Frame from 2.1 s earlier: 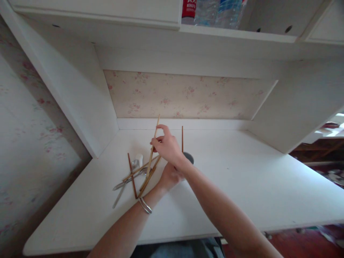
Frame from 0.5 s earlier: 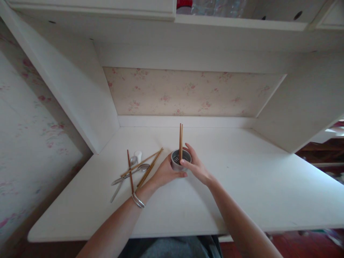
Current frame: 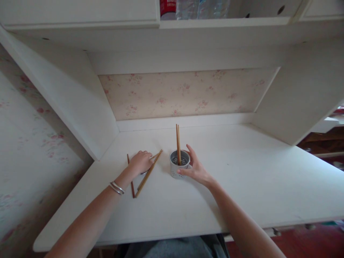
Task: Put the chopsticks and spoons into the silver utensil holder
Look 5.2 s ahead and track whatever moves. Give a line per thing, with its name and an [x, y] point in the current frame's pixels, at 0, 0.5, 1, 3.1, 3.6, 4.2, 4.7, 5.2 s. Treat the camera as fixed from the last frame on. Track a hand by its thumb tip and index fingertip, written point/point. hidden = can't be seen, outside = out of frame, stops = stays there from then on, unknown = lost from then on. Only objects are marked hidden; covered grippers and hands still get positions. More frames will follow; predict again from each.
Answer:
light wooden chopstick: [152, 158] [146, 148] [168, 130] [178, 143] [178, 143] hidden hidden hidden
light wooden chopstick: [148, 171] [148, 171] [148, 171] [146, 176] [150, 174] [177, 125] [188, 140] [183, 145]
left hand: [153, 160]/[152, 160] [153, 140]/[153, 140] [170, 121]/[169, 119] [182, 167]/[179, 161] [186, 173]/[181, 163] [187, 175]/[182, 157] stops
right hand: [178, 172]/[187, 145] [179, 174]/[185, 148] [178, 176]/[183, 149] [145, 163]/[148, 159] [151, 161]/[153, 159] [178, 121]/[190, 102] [189, 136]/[186, 137] [183, 142]/[181, 146]

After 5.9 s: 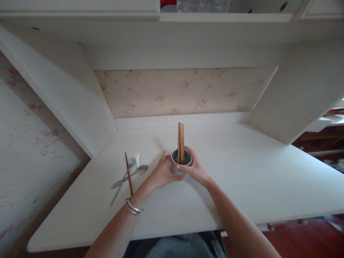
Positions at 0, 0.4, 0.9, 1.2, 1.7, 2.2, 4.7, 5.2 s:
dark brown chopstick: [129, 174] [129, 174] [129, 174] [129, 174] [129, 174] [129, 174] [136, 147] [191, 122]
light wooden chopstick: [161, 158] [153, 175] [160, 135] [173, 130] [179, 141] [179, 142] hidden hidden
right hand: [177, 166]/[183, 147] [178, 166]/[183, 148] [178, 166]/[183, 148] [178, 167]/[184, 148] [178, 167]/[184, 147] [178, 167]/[184, 147] [140, 153]/[137, 151] [191, 126]/[188, 127]

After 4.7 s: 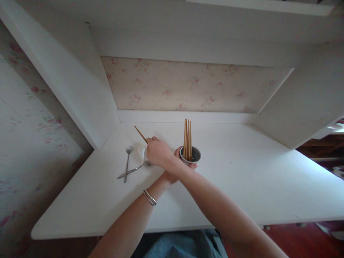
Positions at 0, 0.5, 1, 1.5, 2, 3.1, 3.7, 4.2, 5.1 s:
small metal spoon: [127, 163] [127, 163] [127, 163] [127, 163] [127, 163] [129, 150] [181, 131] [183, 142] [185, 140]
dark brown chopstick: [147, 141] [217, 120] [215, 122] [200, 138] [205, 136] stops
left hand: [196, 167]/[186, 147] [195, 166]/[187, 148] [196, 166]/[188, 148] [195, 166]/[187, 147] [197, 165]/[191, 147] [132, 145]/[129, 150] [187, 125]/[183, 126] [186, 144]/[181, 142] [196, 170]/[187, 152]
right hand: [149, 148]/[145, 145] [207, 124]/[203, 125] [203, 129]/[201, 127] [194, 141]/[190, 143] [194, 149]/[193, 138] [190, 166]/[198, 143] [185, 170]/[189, 149] [185, 170]/[189, 148] [144, 170]/[144, 169]

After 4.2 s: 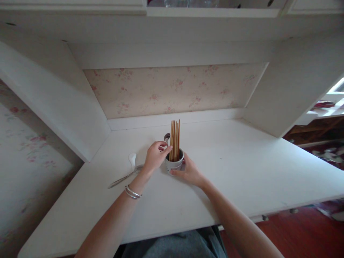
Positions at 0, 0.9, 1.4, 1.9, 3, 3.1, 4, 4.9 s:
large metal spoon: [126, 177] [124, 178] [122, 176] [176, 136] [183, 146] stops
white ceramic spoon: [133, 161] [133, 161] [133, 161] [133, 161] [133, 161] [133, 161] [147, 140] [183, 152]
left hand: [171, 146]/[167, 144] [182, 171]/[174, 153] [182, 170]/[173, 153] [183, 168]/[175, 151] [177, 174]/[170, 151] [164, 165]/[159, 155] [150, 142]/[148, 151] [169, 151]/[168, 147]
right hand: [172, 172]/[175, 150] [131, 177]/[133, 176] [129, 174]/[127, 173] [175, 138]/[179, 135] [173, 163]/[177, 143] [172, 164]/[177, 143] [171, 166]/[175, 148] [176, 159]/[180, 148]

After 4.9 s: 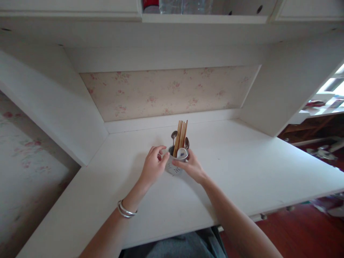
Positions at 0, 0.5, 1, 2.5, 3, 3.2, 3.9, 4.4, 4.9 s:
silver utensil holder: [176, 162] [220, 141] hidden [220, 142] stops
small metal spoon: [174, 140] [222, 124] [225, 123] stops
large metal spoon: [187, 144] [230, 129] [234, 130] stops
white ceramic spoon: [182, 153] [225, 134] stops
bunch of wooden chopsticks: [181, 137] [227, 123] [231, 123] stops
left hand: [167, 153]/[167, 148] [168, 166]/[169, 163] [168, 168]/[169, 166] [164, 168]/[167, 171] stops
right hand: [175, 161]/[179, 149] [215, 137]/[220, 133] unknown

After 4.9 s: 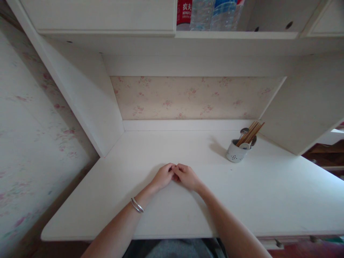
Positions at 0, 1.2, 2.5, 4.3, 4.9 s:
silver utensil holder: [236, 152] [236, 152] [227, 147] [173, 178] [174, 177]
small metal spoon: [244, 133] [244, 133] [228, 131] hidden hidden
large metal spoon: [253, 141] [253, 141] [239, 137] hidden [145, 150]
white ceramic spoon: [245, 146] [245, 146] [234, 143] hidden hidden
bunch of wooden chopsticks: [250, 133] [250, 133] [235, 129] hidden [141, 143]
left hand: [176, 170]/[178, 173] [176, 171]/[179, 173] [178, 168]/[177, 164] unknown
right hand: [173, 166]/[175, 176] [177, 162]/[179, 171] [220, 151]/[230, 147] [178, 165]/[170, 174] [178, 166]/[169, 174]

